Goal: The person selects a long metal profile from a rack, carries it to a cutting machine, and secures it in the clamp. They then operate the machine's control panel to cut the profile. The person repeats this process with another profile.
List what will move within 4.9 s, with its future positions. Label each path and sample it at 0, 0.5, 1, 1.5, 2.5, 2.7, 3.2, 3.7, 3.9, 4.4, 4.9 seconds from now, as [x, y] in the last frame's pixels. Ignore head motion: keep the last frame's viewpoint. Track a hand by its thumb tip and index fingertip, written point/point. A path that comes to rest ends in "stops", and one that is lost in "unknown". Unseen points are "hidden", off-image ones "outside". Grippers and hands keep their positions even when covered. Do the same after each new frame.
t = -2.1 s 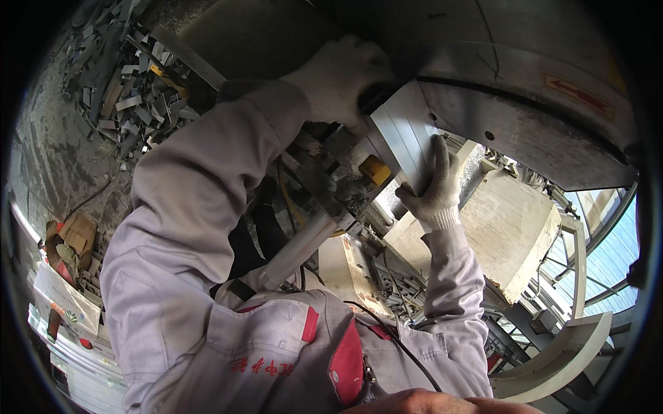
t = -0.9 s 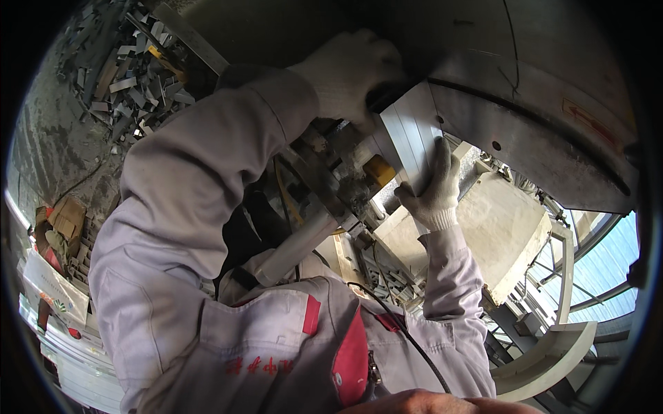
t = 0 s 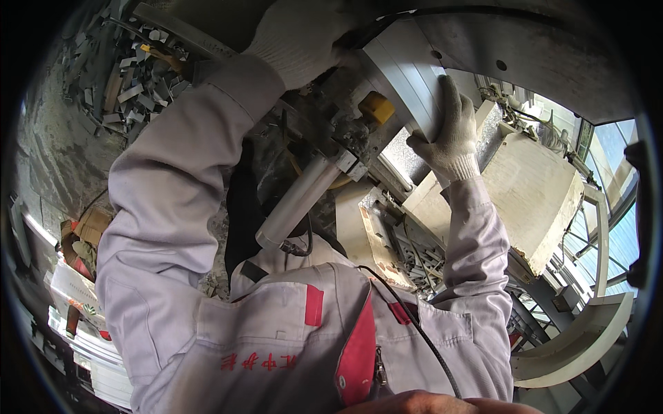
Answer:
bundle of long aluminium profiles: [425, 103] [468, 158] [466, 190] stops
pneumatic clamp cylinder with yellow pad: [319, 176] [319, 176] [308, 143] [302, 140] [309, 149] [308, 147] [308, 148] [279, 139] [316, 162] [308, 160] [321, 166]
left hand: [342, 58]/[340, 29] [329, 161]/[283, 103] [306, 144]/[264, 124] [302, 141]/[259, 125] [306, 148]/[269, 130] [305, 147]/[270, 129] [306, 146]/[270, 124] [258, 110]/[280, 122] [273, 124]/[281, 117] [257, 121]/[277, 121] [265, 125]/[291, 130]
right hand: [416, 137]/[444, 77] [409, 126]/[450, 78] [308, 148]/[301, 136] [254, 107]/[250, 121] [278, 128]/[274, 143] [277, 139]/[268, 155] [282, 137]/[270, 145] [327, 167]/[337, 148] [335, 168]/[359, 142] [314, 151]/[332, 131] [329, 170]/[351, 147]

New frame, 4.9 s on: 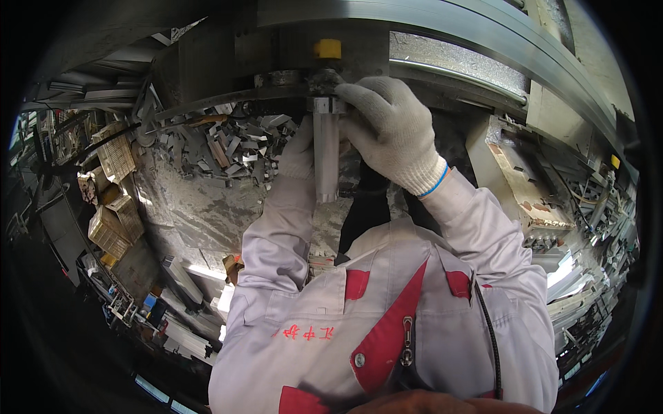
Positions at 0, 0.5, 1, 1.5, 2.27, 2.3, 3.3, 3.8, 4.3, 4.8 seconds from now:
metal wrench: hidden [552, 203] [552, 203] [552, 203] [550, 193] [553, 194] [579, 175] [563, 154] [559, 154] [554, 156]
pneumatic clamp cylinder with yellow pad: [326, 124] [341, 143] stops
pneumatic clamp cylinder with yellow pad: [605, 197] [605, 197] [605, 197] [605, 197] [605, 197] [605, 197] [599, 193] [594, 186] stops
left hand: [297, 118]/[325, 107] [274, 119]/[283, 108] [287, 223]/[294, 221] [424, 198]/[420, 192] [505, 243]/[504, 236] [509, 243]/[508, 236] [583, 201]/[581, 193] [574, 194]/[573, 195] [576, 198]/[574, 196] [572, 199]/[571, 196]
right hand: [347, 122]/[342, 91] [467, 211]/[474, 193] [563, 221]/[564, 215] [544, 198]/[543, 188] [550, 192]/[546, 184] [554, 193]/[550, 184] [573, 178]/[566, 167] [556, 156]/[551, 145] [553, 155]/[550, 147] [548, 155]/[542, 145]

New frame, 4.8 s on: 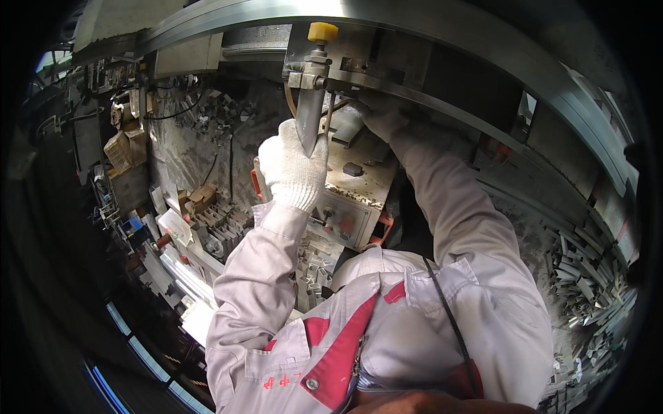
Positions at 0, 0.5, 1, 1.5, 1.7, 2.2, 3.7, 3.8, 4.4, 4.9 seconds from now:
metal wrench: [348, 100] [352, 103] [357, 107] [368, 103] [363, 100] [374, 109] [367, 93] [367, 93] [374, 139] [353, 159]
pneumatic clamp cylinder with yellow pad: [310, 103] [312, 104] [307, 96] [322, 97] [322, 97] [321, 100] stops
left hand: [324, 141]/[297, 128] [321, 141]/[300, 128] [323, 130]/[299, 127] [334, 129]/[309, 123] [334, 129]/[309, 122] [333, 128]/[307, 121] [332, 125]/[306, 118] stops
right hand: [352, 104]/[351, 95] [361, 117]/[354, 107] [389, 127]/[373, 109] [390, 114]/[386, 101] [377, 108]/[377, 98] [392, 123]/[395, 113] [376, 104]/[386, 101] [375, 103]/[385, 100] [390, 148]/[387, 138] [371, 169]/[369, 162]

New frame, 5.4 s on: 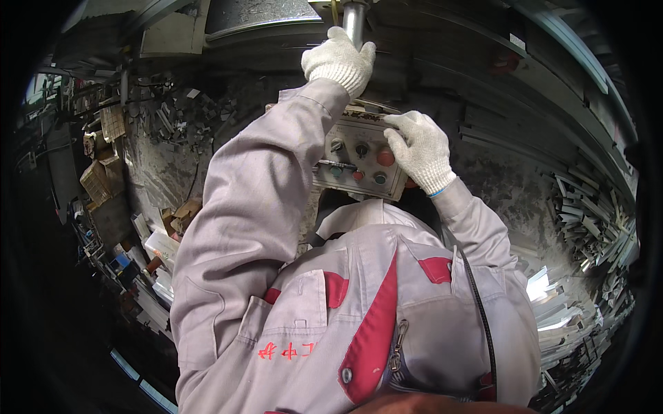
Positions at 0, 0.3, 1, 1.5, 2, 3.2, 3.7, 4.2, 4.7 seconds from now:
left hand: [371, 49]/[332, 45] [308, 72]/[289, 50] [202, 12]/outside outside outside outside outside outside outside
right hand: [389, 134]/[389, 123] [357, 195]/[361, 185] [322, 164]/[330, 153] [290, 188]/[301, 183] [334, 179]/[355, 178] [361, 178]/[374, 186] [329, 184]/[343, 185] [327, 176]/[359, 171] [335, 177]/[359, 169]

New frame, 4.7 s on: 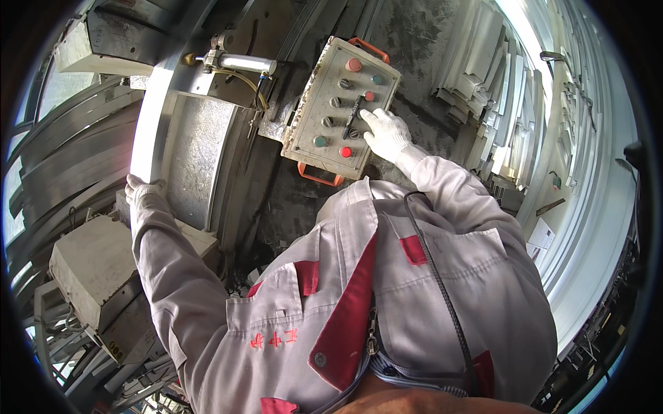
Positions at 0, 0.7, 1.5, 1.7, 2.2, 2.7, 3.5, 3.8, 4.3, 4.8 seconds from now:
left hand: [163, 182]/[129, 175] [165, 185]/[132, 173] [163, 186]/[131, 174] [167, 185]/[131, 173] [165, 185]/[129, 176] [163, 185]/[130, 176] [146, 174]/[131, 178] [165, 185]/[130, 174] stops
right hand: [371, 135]/[368, 110] [385, 99]/[379, 77] [385, 103]/[382, 75] [384, 103]/[380, 76] [381, 102]/[377, 77] [380, 102]/[377, 77] [379, 103]/[377, 78] [382, 103]/[379, 77] stops

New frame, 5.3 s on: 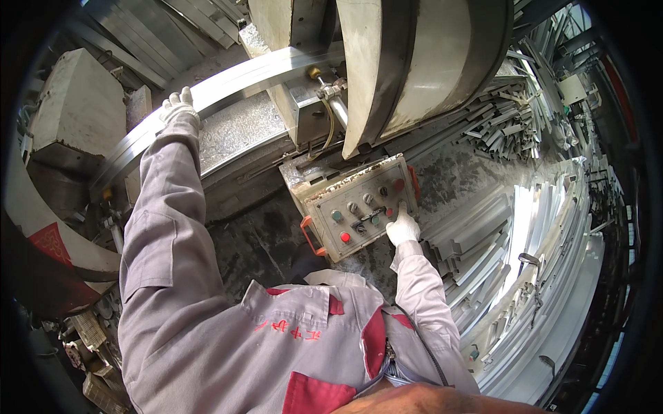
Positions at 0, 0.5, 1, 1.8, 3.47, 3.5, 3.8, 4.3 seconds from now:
right hand: [393, 223]/[403, 202] [392, 224]/[403, 202] [392, 224]/[404, 202] [394, 223]/[405, 201] [393, 222]/[404, 202] [392, 223]/[403, 203] [388, 222]/[400, 204] [372, 234]/[378, 229]

